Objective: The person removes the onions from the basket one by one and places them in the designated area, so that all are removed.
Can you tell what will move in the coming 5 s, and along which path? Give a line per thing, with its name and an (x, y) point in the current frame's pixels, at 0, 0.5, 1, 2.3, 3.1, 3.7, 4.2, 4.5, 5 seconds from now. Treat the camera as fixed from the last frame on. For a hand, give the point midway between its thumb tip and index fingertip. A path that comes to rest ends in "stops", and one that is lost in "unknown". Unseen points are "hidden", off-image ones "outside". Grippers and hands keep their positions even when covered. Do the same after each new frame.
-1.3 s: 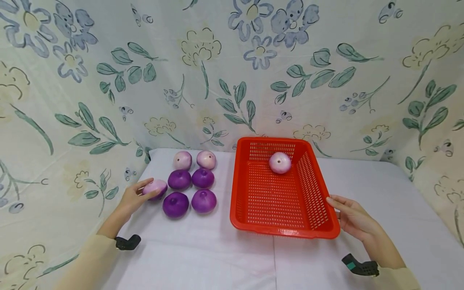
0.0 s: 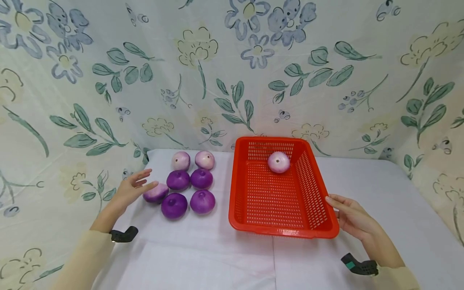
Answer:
left hand: (156, 176) (183, 154) (223, 143) (287, 151) (287, 158) (288, 160) (290, 159) (290, 159) (292, 153)

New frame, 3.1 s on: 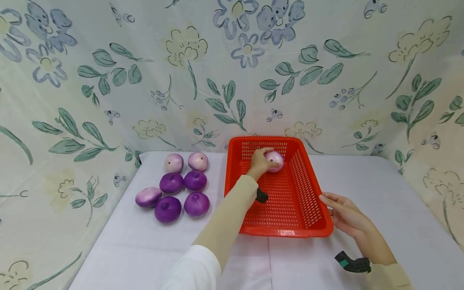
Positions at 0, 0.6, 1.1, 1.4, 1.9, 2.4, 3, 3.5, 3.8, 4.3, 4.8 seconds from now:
pale purple onion: (273, 162) (275, 163) (277, 163) (277, 162) (278, 157) (270, 148) (241, 138) (211, 142) (194, 145) (170, 152) (159, 157)
left hand: (280, 157) (282, 159) (284, 158) (284, 158) (285, 152) (276, 143) (246, 133) (215, 136) (197, 140) (172, 146) (160, 152)

